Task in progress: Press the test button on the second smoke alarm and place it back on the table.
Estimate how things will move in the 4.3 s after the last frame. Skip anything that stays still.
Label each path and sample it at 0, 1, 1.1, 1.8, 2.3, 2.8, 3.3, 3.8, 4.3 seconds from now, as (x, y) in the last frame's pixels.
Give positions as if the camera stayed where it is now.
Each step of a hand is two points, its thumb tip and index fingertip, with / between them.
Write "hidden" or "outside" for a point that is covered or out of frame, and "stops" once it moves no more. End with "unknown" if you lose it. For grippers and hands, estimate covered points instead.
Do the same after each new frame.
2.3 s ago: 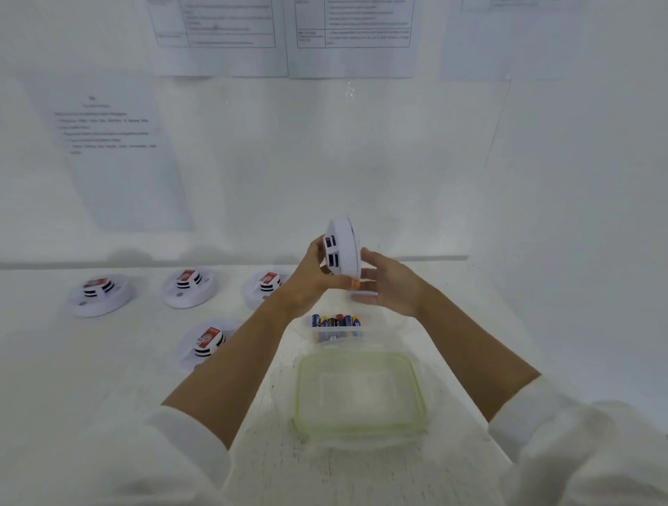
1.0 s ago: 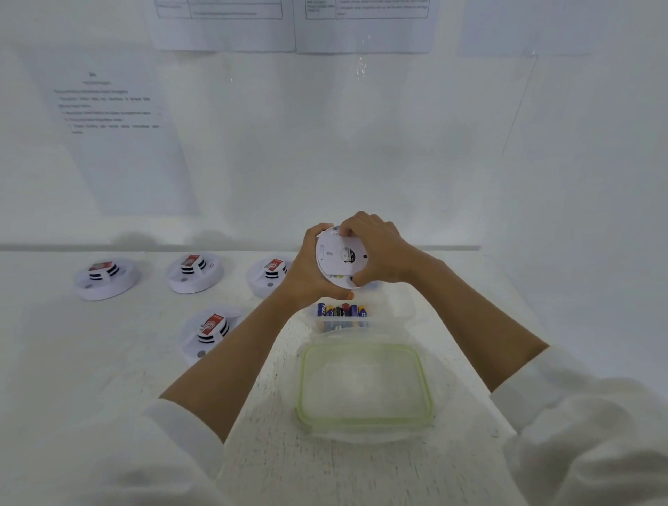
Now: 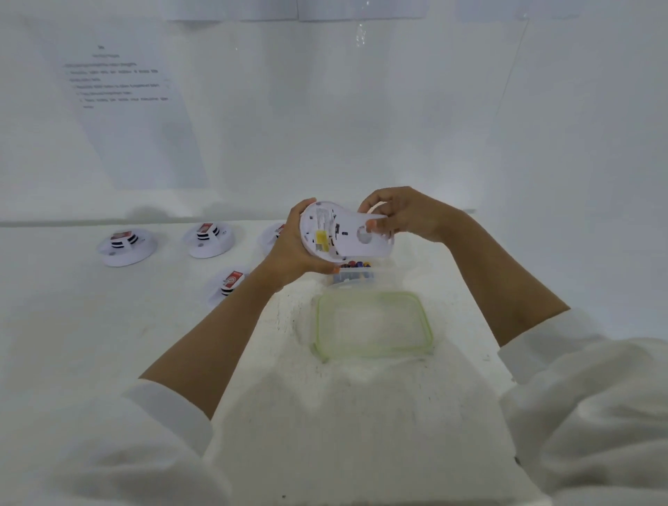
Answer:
round white smoke alarm: (327, 231) (320, 250) (323, 245) (335, 220) (339, 216) (338, 214) (341, 216) (340, 215) (337, 207)
white battery cover plate: (363, 235) (364, 330) stops
red AA battery: hidden (337, 247) (337, 247) (349, 220) (352, 217) (380, 255) (375, 267) stops
red and black AA battery: hidden (351, 234) (351, 234) (351, 234) (351, 234) (351, 234) (358, 217) (357, 215) (361, 195)
left hand: (342, 276)/(318, 209) (334, 302)/(315, 226) (333, 293)/(318, 222) (346, 260)/(331, 202) (343, 257)/(334, 198) (340, 252)/(330, 195) (345, 255)/(332, 197) (347, 253)/(331, 196) (351, 245)/(328, 190)
right hand: (368, 229)/(361, 218) (334, 265)/(326, 229) (336, 258)/(327, 224) (354, 223)/(344, 205) (349, 236)/(345, 207) (384, 270)/(375, 255) (362, 205)/(361, 202) (344, 210)/(355, 202) (359, 188)/(364, 179)

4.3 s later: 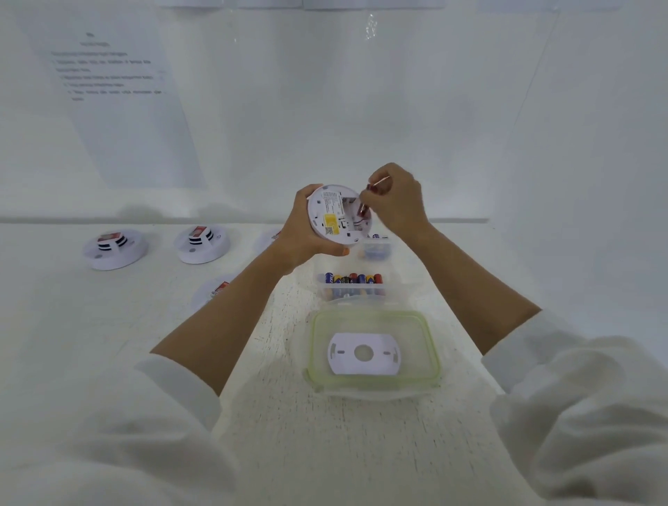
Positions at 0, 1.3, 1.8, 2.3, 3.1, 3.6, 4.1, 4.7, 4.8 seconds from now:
round white smoke alarm: (339, 215) (328, 207) (327, 207) (329, 203) (334, 206) (341, 203) (332, 205) (326, 205) (326, 206)
red and black AA battery: (365, 202) (386, 281) stops
blue and yellow AA battery: hidden hidden hidden (348, 184) (344, 200) (350, 200) (337, 214) stops
left hand: (352, 258)/(329, 195) (332, 240)/(315, 189) (337, 242)/(317, 191) (339, 241)/(316, 187) (340, 248)/(324, 187) (349, 246)/(330, 187) (341, 242)/(322, 188) (332, 242)/(314, 188) (333, 245)/(314, 188)
right hand: (364, 194)/(370, 185) (367, 238)/(364, 245) (364, 238)/(355, 247) (359, 170)/(349, 166) (347, 218)/(339, 197) (355, 207)/(352, 198) (380, 228)/(375, 225) (370, 188)/(363, 184) (364, 186)/(358, 173)

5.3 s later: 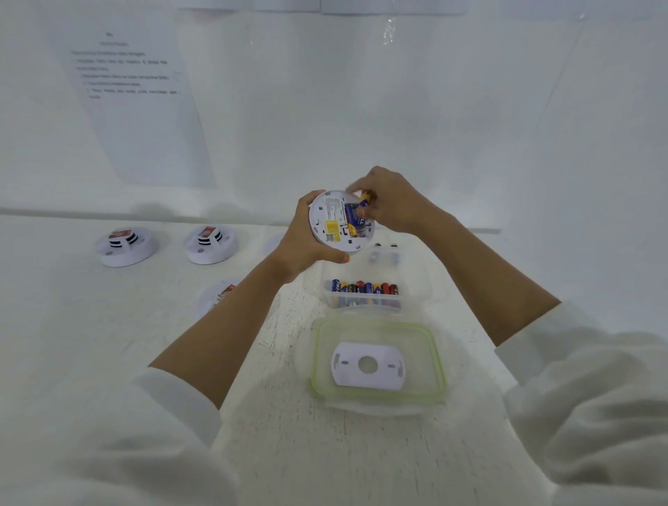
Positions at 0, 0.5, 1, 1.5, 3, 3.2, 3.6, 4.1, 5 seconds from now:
round white smoke alarm: (341, 221) (335, 223) (331, 239) (304, 289) (320, 265) (325, 251) (333, 237) (341, 232) (305, 227)
white battery cover plate: (367, 365) (367, 365) (367, 365) (367, 365) (337, 258) (336, 247) (341, 236) (346, 231) (313, 226)
blue and yellow AA battery: (363, 206) (355, 221) (350, 237) (325, 288) hidden hidden hidden hidden hidden
left hand: (348, 264)/(330, 201) (347, 267)/(326, 204) (342, 285)/(321, 217) (310, 344)/(293, 259) (329, 318)/(316, 235) (333, 298)/(321, 222) (338, 283)/(327, 210) (347, 278)/(337, 208) (324, 266)/(311, 202)
right hand: (359, 208)/(349, 188) (355, 216)/(347, 202) (359, 236)/(346, 219) (348, 325)/(348, 280) (335, 288)/(331, 238) (333, 276)/(326, 226) (337, 264)/(330, 217) (345, 255)/(330, 208) (304, 240)/(304, 202)

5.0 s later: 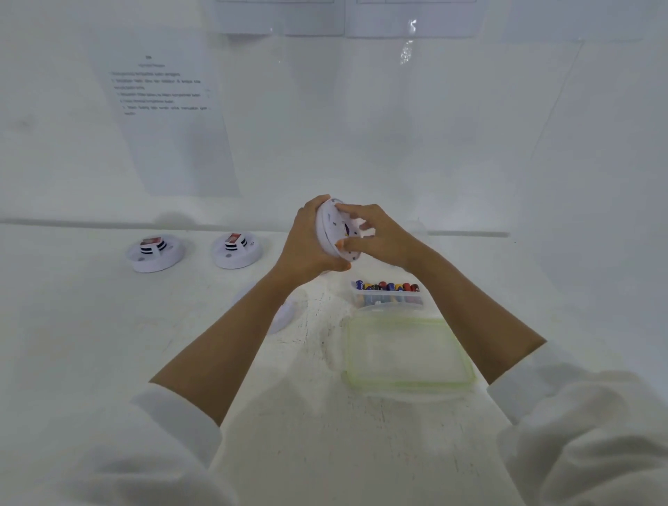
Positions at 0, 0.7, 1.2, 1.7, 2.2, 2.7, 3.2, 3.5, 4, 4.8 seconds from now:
round white smoke alarm: (336, 230) (174, 257) (149, 287) stops
left hand: (356, 264)/(342, 206) (163, 283)/(163, 235) (138, 306)/(141, 262) (138, 309)/(139, 264) (138, 307)/(138, 265) (139, 306)/(136, 264) (138, 306)/(135, 265) (138, 307)/(136, 266) stops
right hand: (336, 241)/(333, 206) (178, 261)/(201, 233) (137, 306)/(180, 263) (147, 304)/(181, 265) (146, 309)/(181, 268) (146, 306)/(179, 264) (159, 304)/(168, 268) stops

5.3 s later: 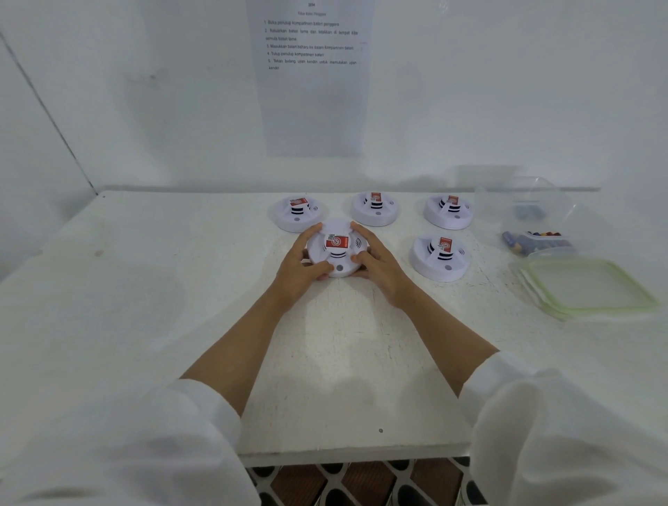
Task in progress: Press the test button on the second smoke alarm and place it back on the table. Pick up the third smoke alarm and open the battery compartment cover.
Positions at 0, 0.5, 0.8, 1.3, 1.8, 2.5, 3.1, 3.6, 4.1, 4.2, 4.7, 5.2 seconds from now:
round white smoke alarm: (299, 213) (299, 213) (299, 213) (299, 213) (299, 213) (299, 213) (299, 210) (367, 172) (494, 173) (507, 178) (544, 169) (547, 172)
left hand: (333, 261)/(320, 225) (332, 262)/(321, 225) (332, 261)/(321, 225) (332, 263)/(319, 227) (331, 260)/(323, 236) (296, 234)/(274, 202) (303, 235)/(293, 202) (371, 204)/(351, 161) (503, 201)/(471, 159) (512, 208)/(481, 162) (551, 205)/(534, 136) (569, 205)/(532, 146)
right hand: (353, 257)/(350, 227) (353, 255)/(350, 226) (354, 255)/(350, 226) (350, 256)/(345, 229) (356, 251)/(354, 234) (319, 223)/(329, 198) (306, 234)/(313, 202) (375, 201)/(381, 163) (505, 203)/(503, 163) (519, 207)/(517, 167) (574, 149)/(557, 138) (554, 172)/(546, 169)

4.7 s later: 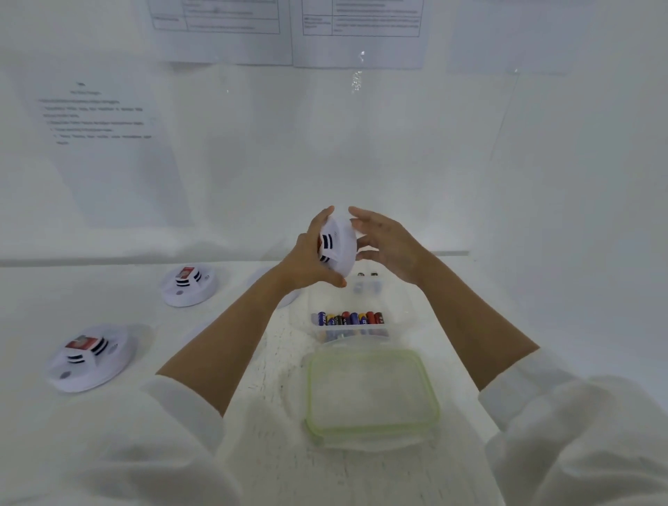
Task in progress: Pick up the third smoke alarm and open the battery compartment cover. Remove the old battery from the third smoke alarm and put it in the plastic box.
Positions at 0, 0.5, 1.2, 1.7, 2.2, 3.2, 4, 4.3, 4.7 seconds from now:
round white smoke alarm: (338, 245) (339, 249) (335, 257) (334, 258) (336, 269) (293, 337) (311, 283) (319, 272) (318, 265)
white battery cover plate: hidden (341, 245) (336, 255) (335, 256) (341, 263) (355, 399) stops
left hand: (348, 286)/(330, 210) (354, 289)/(325, 221) (342, 296)/(331, 233) (341, 293)/(329, 235) (340, 306)/(329, 242) (295, 396)/(285, 303) (312, 337)/(307, 256) (322, 317)/(317, 245) (316, 308)/(315, 243)
right hand: (352, 226)/(346, 212) (347, 249)/(352, 243) (342, 275)/(333, 233) (340, 281)/(326, 240) (337, 262)/(334, 248) (359, 370)/(355, 351) (324, 297)/(316, 265) (334, 281)/(327, 251) (331, 270)/(328, 250)

